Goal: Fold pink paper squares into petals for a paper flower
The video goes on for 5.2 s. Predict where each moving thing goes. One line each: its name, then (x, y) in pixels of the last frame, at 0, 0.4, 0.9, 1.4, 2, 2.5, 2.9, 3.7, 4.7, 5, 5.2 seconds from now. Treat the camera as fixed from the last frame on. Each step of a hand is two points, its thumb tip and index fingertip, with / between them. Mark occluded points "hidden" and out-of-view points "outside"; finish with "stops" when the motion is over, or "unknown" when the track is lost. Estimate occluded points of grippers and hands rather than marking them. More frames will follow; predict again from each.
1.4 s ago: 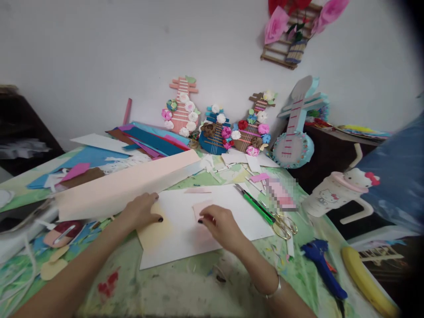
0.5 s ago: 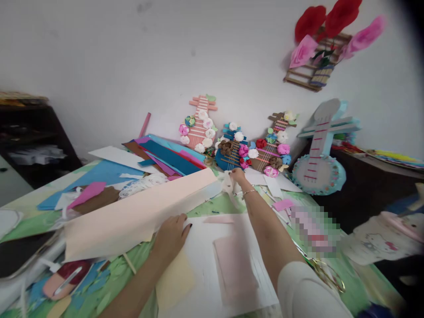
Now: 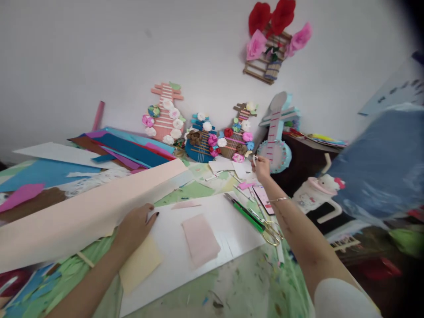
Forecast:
crumpled white tissue: (254, 165) (273, 187) (298, 216) (299, 221) stops
folded pink paper petal: (186, 205) (186, 205) (186, 205) (186, 205) (194, 192) (207, 203) stops
stack of pink paper squares: (201, 239) (201, 239) (201, 239) (201, 240) (198, 236) (186, 229) (181, 230) (169, 222) (162, 216) stops
single pink paper square: hidden hidden hidden hidden hidden hidden hidden (214, 206) (200, 219) (198, 224) (195, 227)
left hand: (155, 212)/(154, 211) (155, 212)/(153, 210) (168, 217)/(168, 210) (186, 222)/(185, 223) (185, 221)/(184, 224) (178, 211)/(176, 216) (176, 211)/(175, 213) (159, 206)/(162, 202) (197, 233)/(196, 203) (180, 223)/(189, 209) (183, 224)/(190, 208)

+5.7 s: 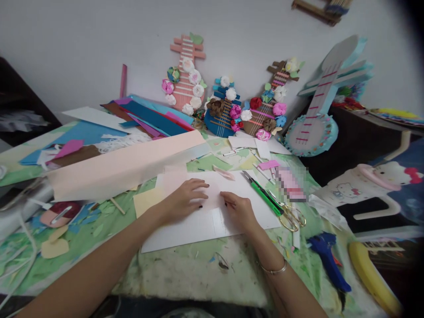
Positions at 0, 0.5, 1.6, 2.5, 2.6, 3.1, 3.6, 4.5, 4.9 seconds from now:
single pink paper square: (211, 194) (213, 193) (211, 207) (211, 207) (211, 207) (212, 207) (212, 205) (211, 204) (211, 202)
left hand: (202, 203)/(210, 199) (204, 211)/(214, 203) (204, 206)/(212, 206) (206, 206)/(213, 205) (206, 206)/(213, 205) (207, 207)/(213, 207) (209, 206)/(208, 210) (209, 205)/(208, 210) (210, 213)/(210, 218)
right hand: (230, 204)/(219, 194) (225, 203)/(219, 199) (220, 208)/(213, 204) (217, 210)/(213, 203) (217, 211)/(213, 202) (217, 211)/(213, 202) (216, 210)/(215, 210) (216, 210)/(209, 213) (219, 211)/(210, 215)

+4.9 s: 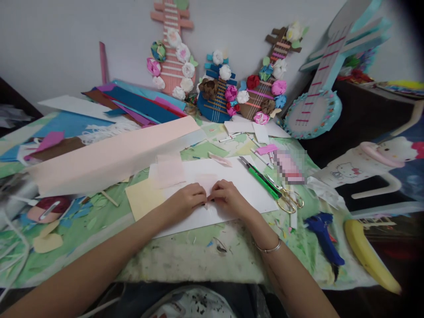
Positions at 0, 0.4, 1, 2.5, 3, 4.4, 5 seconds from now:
left hand: (206, 200)/(207, 205) (200, 220)/(208, 209) (198, 221)/(208, 211) (204, 231)/(212, 207) (204, 231)/(211, 208) (201, 233)/(206, 209) (188, 238)/(206, 211)
right hand: (216, 198)/(206, 202) (215, 198)/(206, 201) (215, 198)/(206, 199) (213, 200)/(210, 195) (223, 195)/(217, 188) (218, 201)/(209, 198) (214, 222)/(206, 214)

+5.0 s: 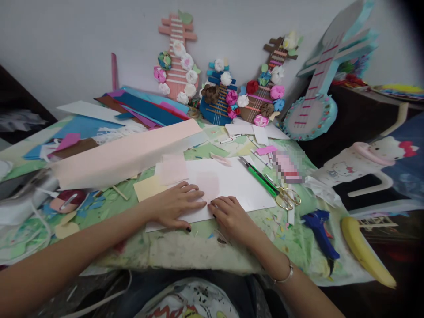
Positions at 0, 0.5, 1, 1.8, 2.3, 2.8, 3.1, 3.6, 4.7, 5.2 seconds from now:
single pink paper square: (207, 186) (207, 187) (206, 188) (203, 196) (200, 189) (202, 191) (203, 191) (203, 193) stops
left hand: (191, 229)/(207, 205) (180, 219)/(200, 198) (185, 199)/(193, 189) (187, 208)/(198, 200) (193, 197)/(197, 200) (192, 198)/(198, 202) (195, 198)/(199, 202) (195, 195)/(198, 199) (200, 195)/(203, 194) (200, 194)/(202, 193)
right hand: (215, 216)/(207, 208) (216, 215)/(207, 209) (217, 214)/(209, 210) (221, 201)/(215, 198) (211, 205)/(202, 197) (213, 199)/(207, 201) (213, 198)/(207, 200) (212, 201)/(210, 203) (208, 199)/(208, 196) (210, 198)/(209, 200)

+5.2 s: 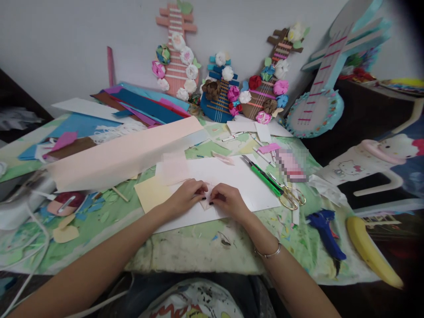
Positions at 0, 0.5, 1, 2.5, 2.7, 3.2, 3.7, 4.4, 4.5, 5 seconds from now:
left hand: (202, 195)/(205, 194) (205, 195)/(205, 196) (204, 195)/(203, 198) (196, 225)/(206, 212) (198, 226)/(206, 212) (199, 231)/(207, 212) (198, 230)/(206, 214) (204, 228)/(212, 207) (203, 229)/(211, 208) (202, 231)/(211, 210)

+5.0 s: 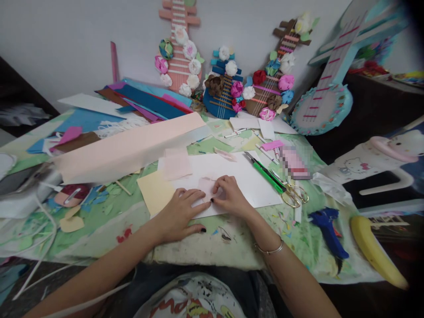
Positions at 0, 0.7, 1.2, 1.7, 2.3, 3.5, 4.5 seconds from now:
left hand: (203, 225)/(212, 205) (203, 226)/(212, 205) (202, 227)/(209, 208) (201, 194)/(206, 191) (204, 194)/(203, 193) (199, 197)/(202, 198) (200, 182)/(202, 183)
right hand: (215, 198)/(215, 193) (217, 195)/(216, 191) (222, 193)/(218, 192) (222, 196)/(214, 197) (214, 203)/(211, 200) (220, 201)/(212, 201) (218, 191)/(217, 194)

